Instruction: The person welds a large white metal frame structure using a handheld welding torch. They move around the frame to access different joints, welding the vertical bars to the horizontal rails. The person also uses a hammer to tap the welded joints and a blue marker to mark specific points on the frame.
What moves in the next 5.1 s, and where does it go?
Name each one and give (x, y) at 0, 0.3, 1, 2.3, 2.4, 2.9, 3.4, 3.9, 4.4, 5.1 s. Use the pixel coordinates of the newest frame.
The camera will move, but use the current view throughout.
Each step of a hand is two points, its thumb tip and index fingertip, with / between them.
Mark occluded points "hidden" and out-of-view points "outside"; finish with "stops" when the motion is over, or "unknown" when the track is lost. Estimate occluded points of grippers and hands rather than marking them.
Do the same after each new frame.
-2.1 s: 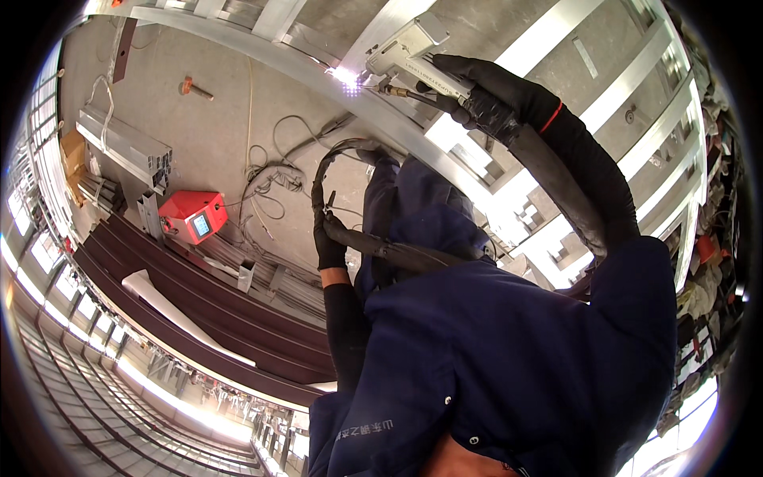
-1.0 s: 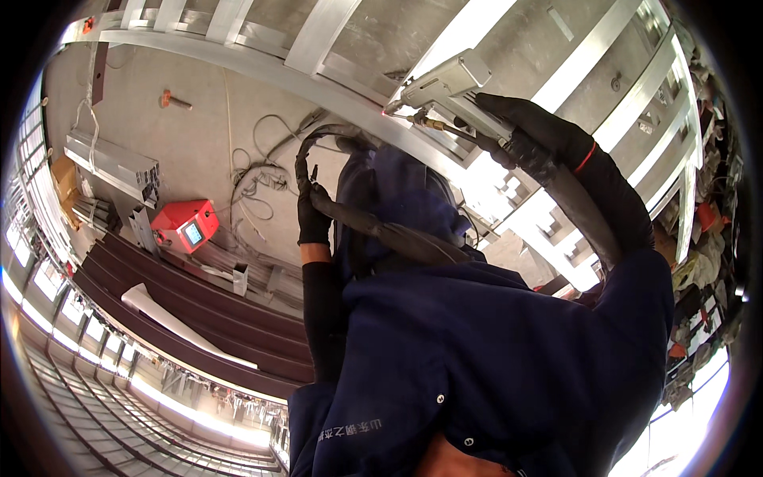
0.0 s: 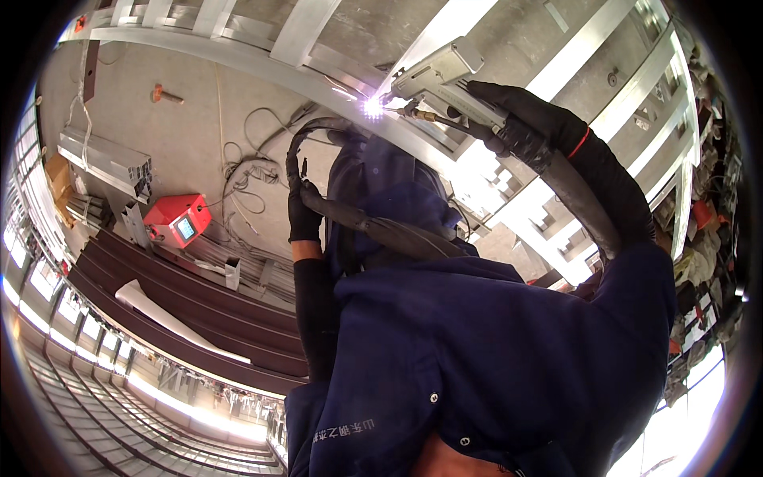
handheld laser welding torch: (442, 79) (451, 87) (468, 99) (471, 337) (472, 350) (539, 294) (541, 184) stops
black sleeved welding cable: (342, 215) (342, 214) (344, 214) (313, 244) (325, 243) (384, 234) (425, 283) (444, 288) stops
left hand: (297, 179)/(299, 164) (299, 177)/(294, 161) (299, 175)/(294, 160) (291, 210)/(294, 216) (307, 213)/(307, 216) (360, 209)/(366, 213) (389, 264)/(395, 268) (408, 272)/(413, 274) stops
right hand: (473, 85)/(460, 116) (480, 96)/(467, 124) (492, 106)/(475, 132) (480, 361)/(458, 338) (473, 366)/(457, 352) (540, 312)/(523, 310) (558, 198)/(540, 206) (557, 184)/(544, 196) stops

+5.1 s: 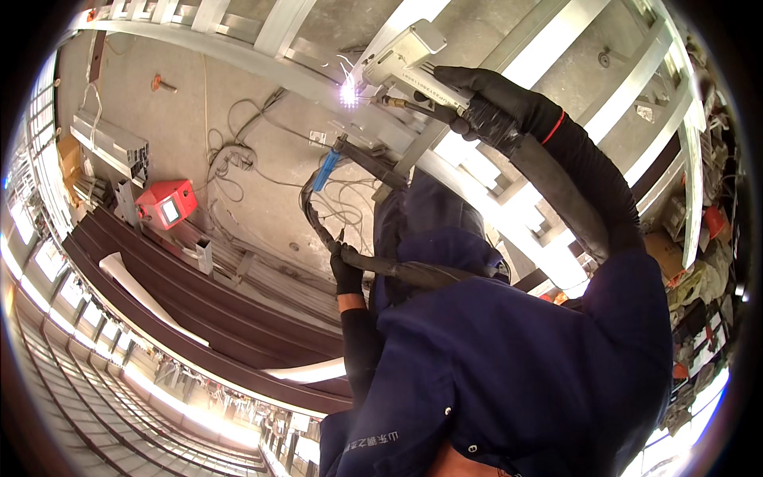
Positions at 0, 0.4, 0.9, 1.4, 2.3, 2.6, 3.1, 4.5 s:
handheld laser welding torch: (407, 63) (416, 67) (428, 72) (498, 111) (516, 171) (517, 166) (511, 165) (521, 173)
black sleeved welding cable: (379, 266) (378, 264) (378, 265) (376, 253) (420, 284) (431, 292) stops
left hand: (332, 243)/(341, 246) (334, 240)/(339, 245) (335, 241)/(338, 247) (336, 229)/(340, 239) (384, 266)/(389, 274) (393, 275)/(399, 281) stops
right hand: (437, 69)/(430, 98) (446, 73)/(438, 100) (457, 81)/(446, 109) (530, 137)/(504, 152) (539, 185)/(521, 198) (540, 175)/(522, 188) (533, 175)/(518, 189) (545, 187)/(526, 195)

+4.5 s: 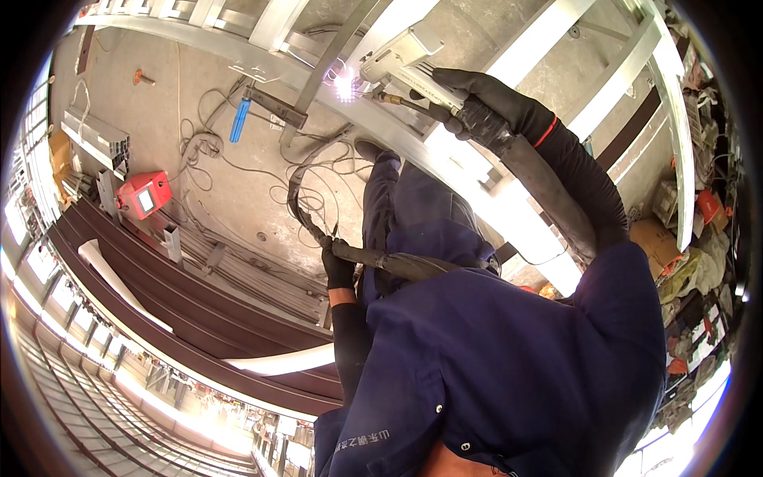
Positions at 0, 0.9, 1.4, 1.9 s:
handheld laser welding torch: (404, 64) (436, 85) (521, 185) (504, 148)
black sleeved welding cable: (372, 259) (368, 251) (398, 244) (399, 273)
left hand: (324, 236)/(333, 243) (327, 229)/(332, 241) (361, 216)/(371, 225) (358, 248)/(369, 256)
right hand: (436, 73)/(423, 95) (473, 99)/(453, 120) (541, 207)/(516, 217) (526, 164)/(512, 178)

